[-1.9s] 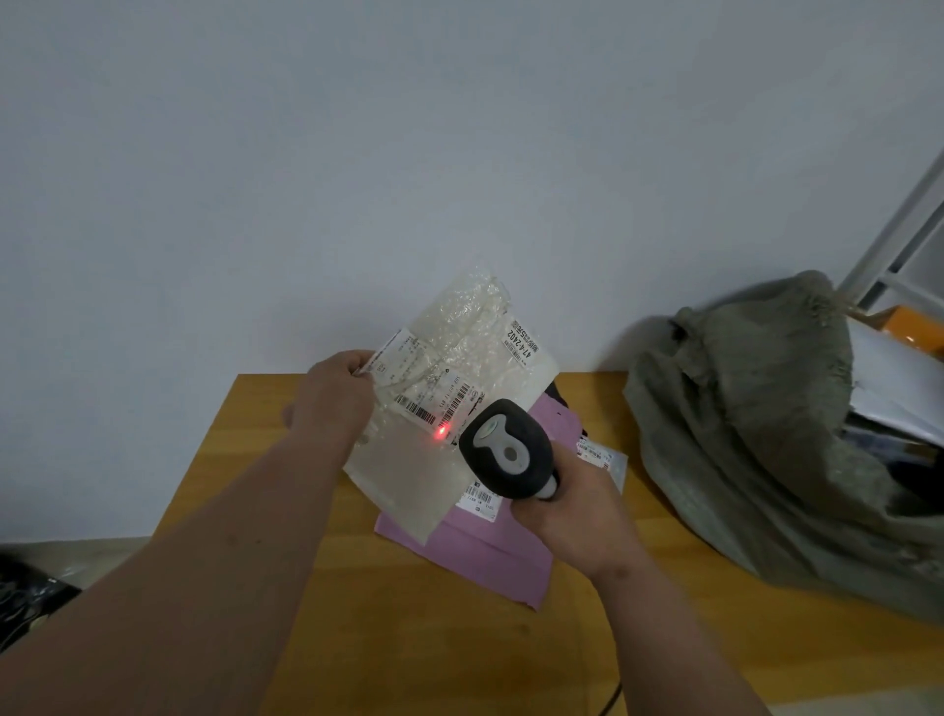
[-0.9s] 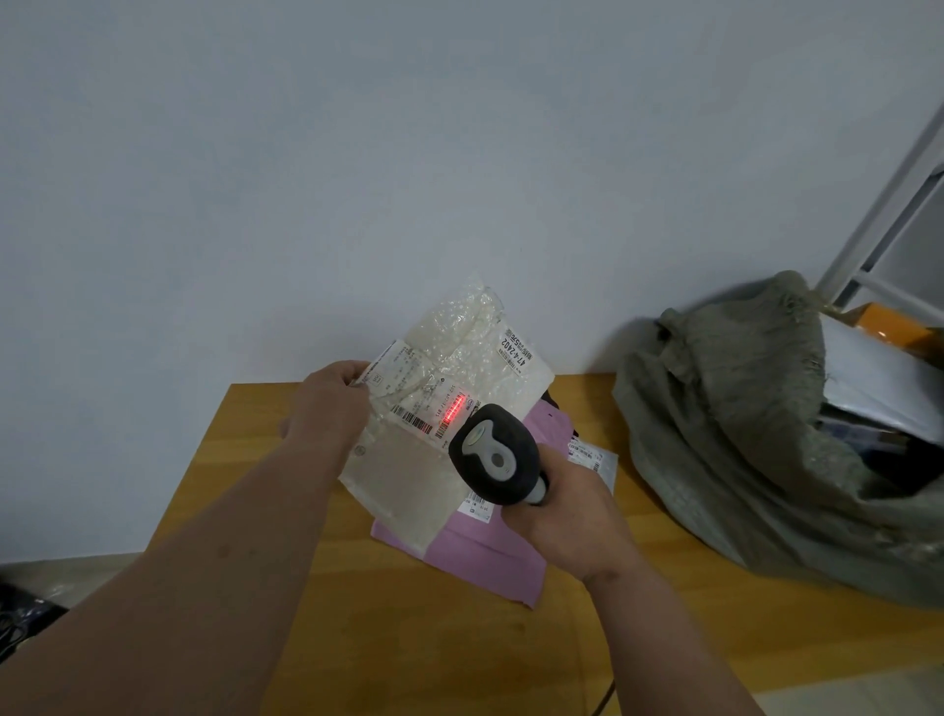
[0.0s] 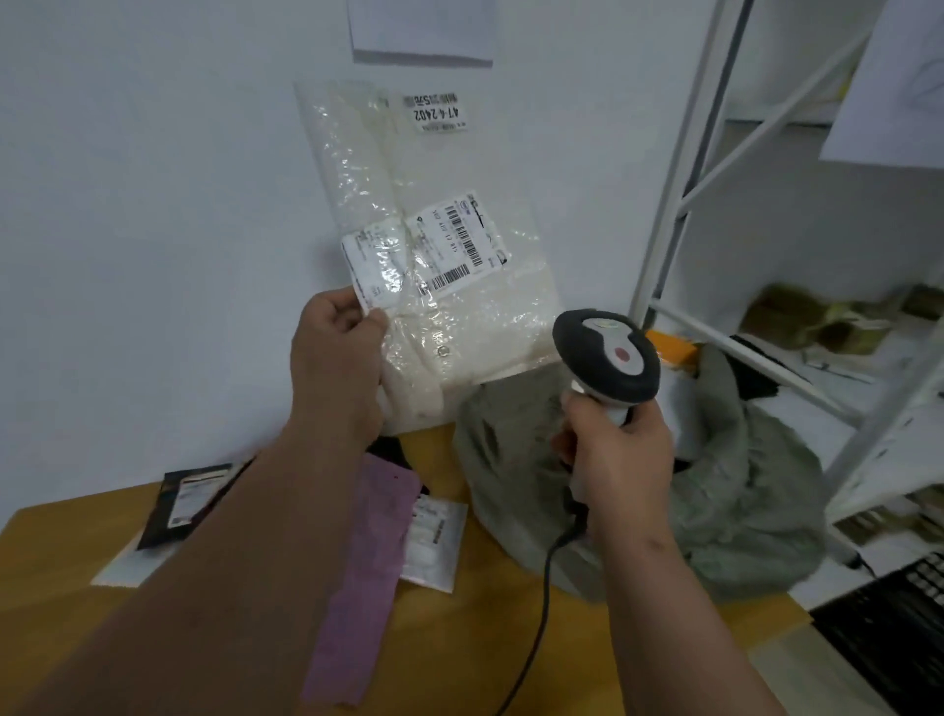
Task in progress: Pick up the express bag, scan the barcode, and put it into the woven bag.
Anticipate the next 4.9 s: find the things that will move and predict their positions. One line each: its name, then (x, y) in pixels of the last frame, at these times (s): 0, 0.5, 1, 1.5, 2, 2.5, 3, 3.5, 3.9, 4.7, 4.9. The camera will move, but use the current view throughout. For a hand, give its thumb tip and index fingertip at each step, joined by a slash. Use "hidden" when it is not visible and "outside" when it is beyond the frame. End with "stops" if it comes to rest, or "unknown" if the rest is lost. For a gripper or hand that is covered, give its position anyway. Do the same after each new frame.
barcode scanner: (606, 369) (809, 390) (821, 416) (851, 388) (745, 379) (411, 501) (343, 523) (351, 523) (347, 526) (314, 583) (313, 592)
translucent cream express bag: (435, 258) (683, 326) (688, 387) (727, 407) (659, 406) stops
pink express bag: (369, 561) (369, 561) (369, 561) (369, 561) (369, 561) (369, 561) (369, 561) (328, 571) (321, 549) (283, 565) (282, 567)
left hand: (382, 314)/(374, 294) (610, 337)/(604, 300) (665, 410)/(620, 368) (687, 424)/(655, 408) (512, 387)/(471, 365) (296, 499)/(283, 482) (225, 571)/(208, 561) (242, 580)/(216, 560) (217, 546)/(229, 547) (156, 564)/(173, 548) (148, 567)/(166, 551)
right hand: (570, 397)/(579, 388) (780, 396)/(786, 391) (788, 413)/(790, 425) (817, 392)/(818, 397) (713, 379)/(726, 379) (385, 505)/(390, 509) (321, 527)/(326, 540) (334, 532)/(337, 545) (329, 536)/(329, 551) (295, 605)/(295, 613) (294, 616)/(292, 625)

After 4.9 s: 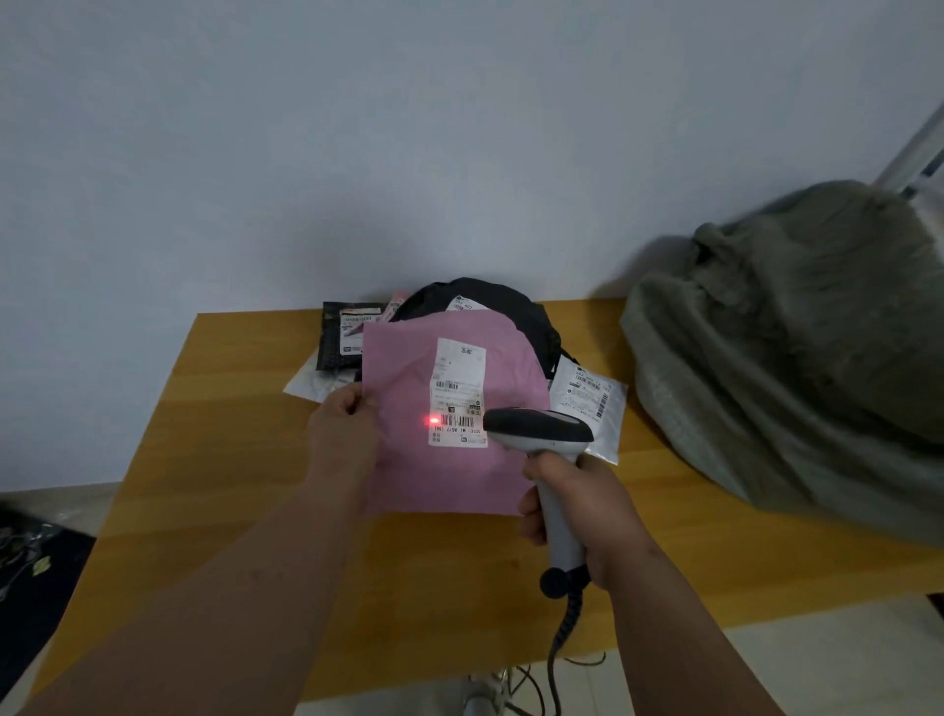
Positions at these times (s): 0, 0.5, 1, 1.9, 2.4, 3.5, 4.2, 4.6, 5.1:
barcode scanner: (544, 449) (572, 477) (813, 382) outside outside outside (818, 353) (650, 377) (639, 404)
pink express bag: (450, 412) (464, 429) (617, 262) outside outside outside (867, 289) stops
left hand: (368, 391)/(379, 378) (372, 399)/(385, 388) (516, 243)/(537, 201) outside outside outside (595, 352)/(571, 328) (490, 407)/(470, 395) (556, 403)/(539, 393)
right hand: (528, 467)/(521, 474) (553, 495)/(548, 505) (773, 399)/(769, 411) outside outside outside (788, 356)/(787, 366) (627, 376)/(628, 384) (622, 400)/(619, 411)

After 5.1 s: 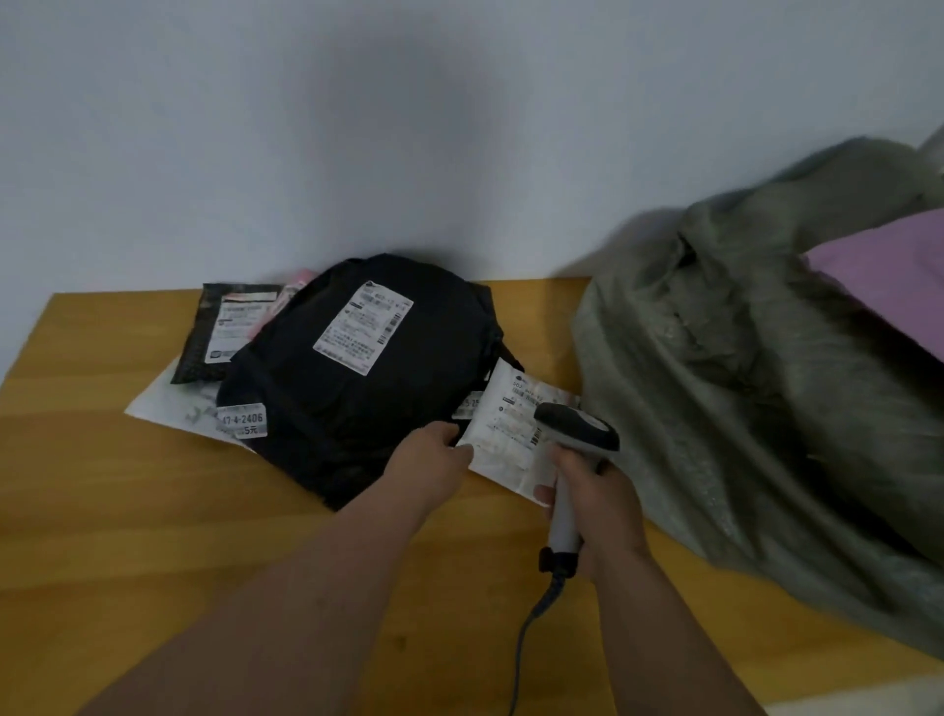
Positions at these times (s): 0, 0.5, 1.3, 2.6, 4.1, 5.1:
barcode scanner: (574, 449) (557, 445) (533, 470) (681, 664) outside (546, 557)
small white express bag: (510, 431) (510, 433) (440, 439) (477, 438) outside outside
left hand: (467, 442)/(454, 421) (480, 437)/(476, 431) (379, 476)/(392, 472) (377, 541)/(398, 536) outside (328, 457)/(341, 421)
right hand: (551, 445)/(550, 454) (538, 442)/(540, 449) (506, 483)/(498, 495) (625, 656)/(619, 698) outside (489, 559)/(491, 578)

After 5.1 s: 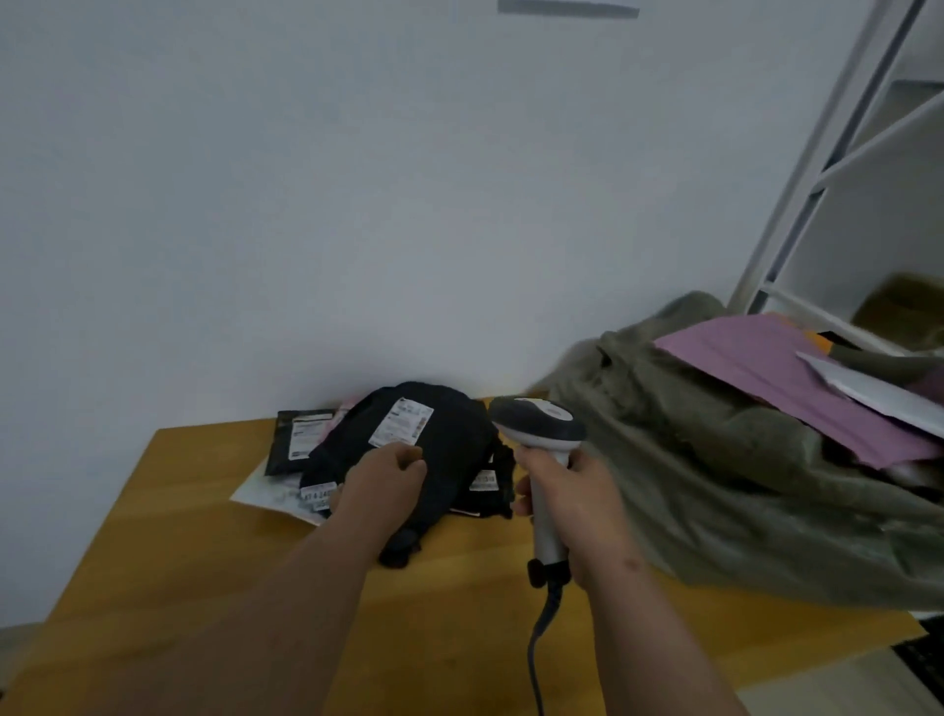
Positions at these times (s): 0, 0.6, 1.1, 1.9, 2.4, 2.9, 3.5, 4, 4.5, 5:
barcode scanner: (541, 444) (463, 414) (455, 417) (458, 418) (463, 417) (473, 415) (517, 411) (740, 375) outside outside
large black express bag: (413, 450) (405, 463) (412, 479) (410, 482) (412, 481) (418, 482) (410, 422) (524, 293) (868, 295) (874, 358)
left hand: (421, 460)/(422, 447) (363, 455)/(337, 445) (355, 447)/(328, 443) (340, 465)/(342, 464) (349, 462)/(346, 466) (380, 453)/(365, 462) (373, 405)/(375, 387) (482, 305)/(499, 257) (861, 335)/(892, 344) (855, 377)/(872, 386)
right hand: (519, 449)/(521, 460) (447, 421)/(451, 426) (441, 422)/(442, 433) (443, 420)/(442, 430) (448, 420)/(446, 431) (458, 418)/(458, 428) (501, 416)/(501, 426) (716, 379)/(706, 397) outside outside

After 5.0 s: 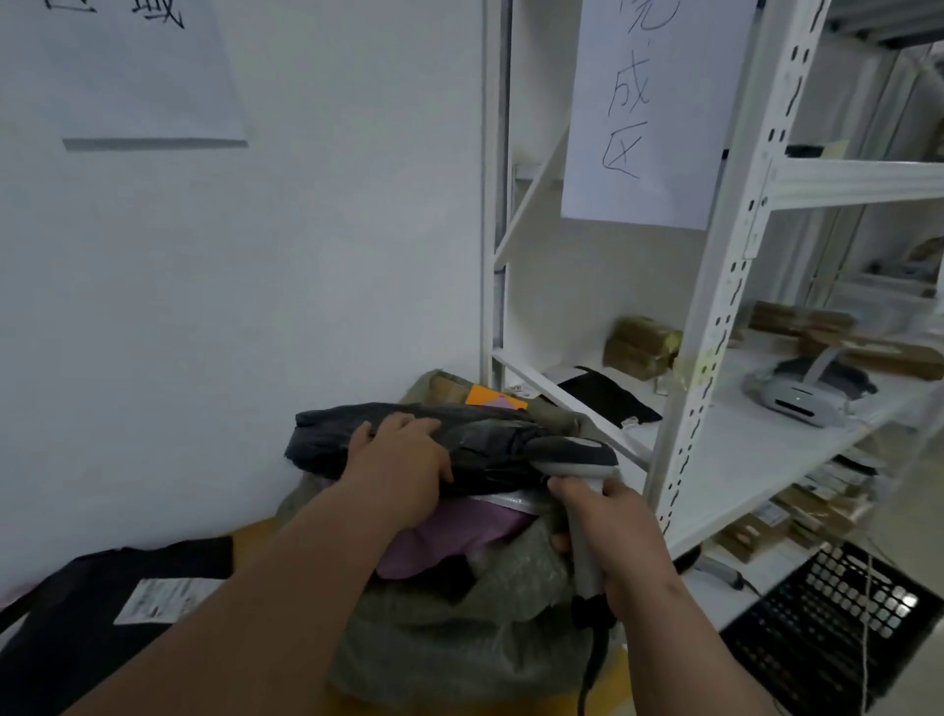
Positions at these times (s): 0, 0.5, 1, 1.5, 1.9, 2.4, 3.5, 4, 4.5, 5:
barcode scanner: (574, 472) (589, 434) (478, 386) (427, 453) (430, 455) (416, 431) (361, 484) (398, 461) (49, 631) outside
large black express bag: (443, 446) (459, 459) (411, 487) (443, 483) (449, 484) (469, 440) (441, 452) (405, 464) stops
green woven sack: (465, 583) (465, 583) (443, 572) (480, 567) (484, 565) (434, 517) (429, 544) (437, 552) (501, 536) (501, 536)
left hand: (424, 471)/(457, 471) (521, 500)/(541, 508) (309, 444)/(313, 430) (344, 465)/(361, 468) (354, 456)/(351, 474) (248, 279)/(258, 269) (246, 397)/(279, 434) (235, 478)/(218, 469) outside outside
right hand: (552, 477)/(556, 489) (563, 435)/(568, 443) (456, 399)/(468, 419) (410, 471)/(421, 479) (414, 472)/(425, 479) (396, 442)/(403, 447) (333, 496)/(350, 504) (376, 476)/(385, 481) outside/(35, 663) outside

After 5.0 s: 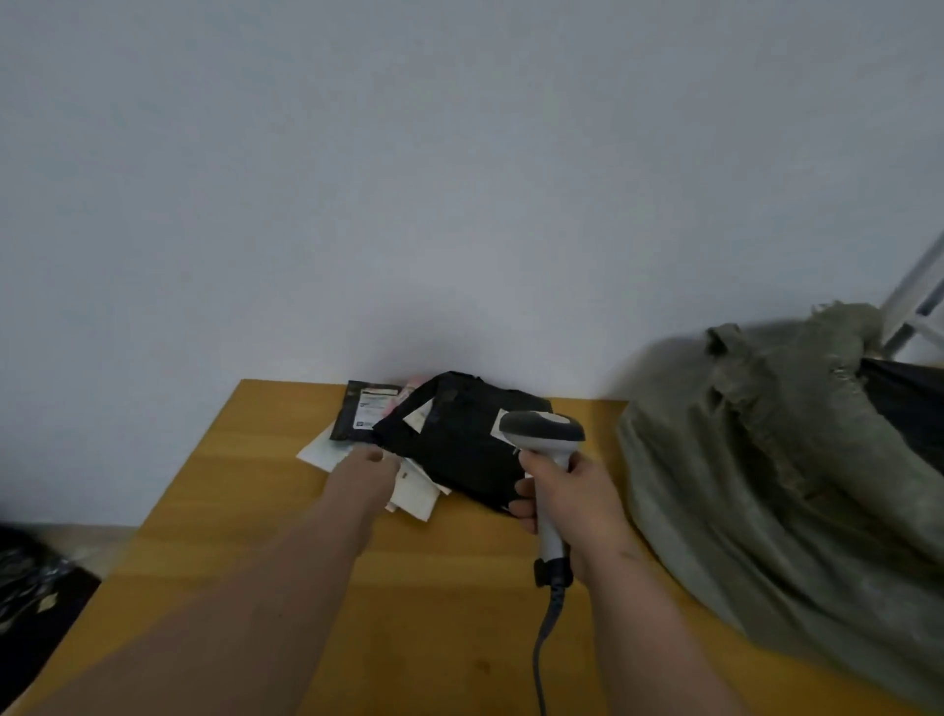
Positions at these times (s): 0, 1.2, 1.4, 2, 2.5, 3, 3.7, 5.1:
barcode scanner: (544, 450) (539, 427) (525, 428) (521, 458) (521, 467) (521, 470) (526, 461) outside
flat black express bag: (475, 440) (481, 435) (457, 432) (436, 453) (441, 447) (441, 447) (447, 438) (888, 152)
left hand: (394, 452)/(383, 450) (413, 426)/(428, 416) (395, 394)/(413, 384) (412, 490)/(374, 488) (383, 465)/(377, 457) (383, 464)/(382, 459) (401, 441)/(400, 437) (877, 157)/outside
right hand: (521, 453)/(523, 463) (523, 427)/(525, 436) (509, 429)/(509, 436) (503, 461)/(504, 467) (506, 476)/(509, 488) (508, 481)/(510, 492) (511, 469)/(514, 480) outside

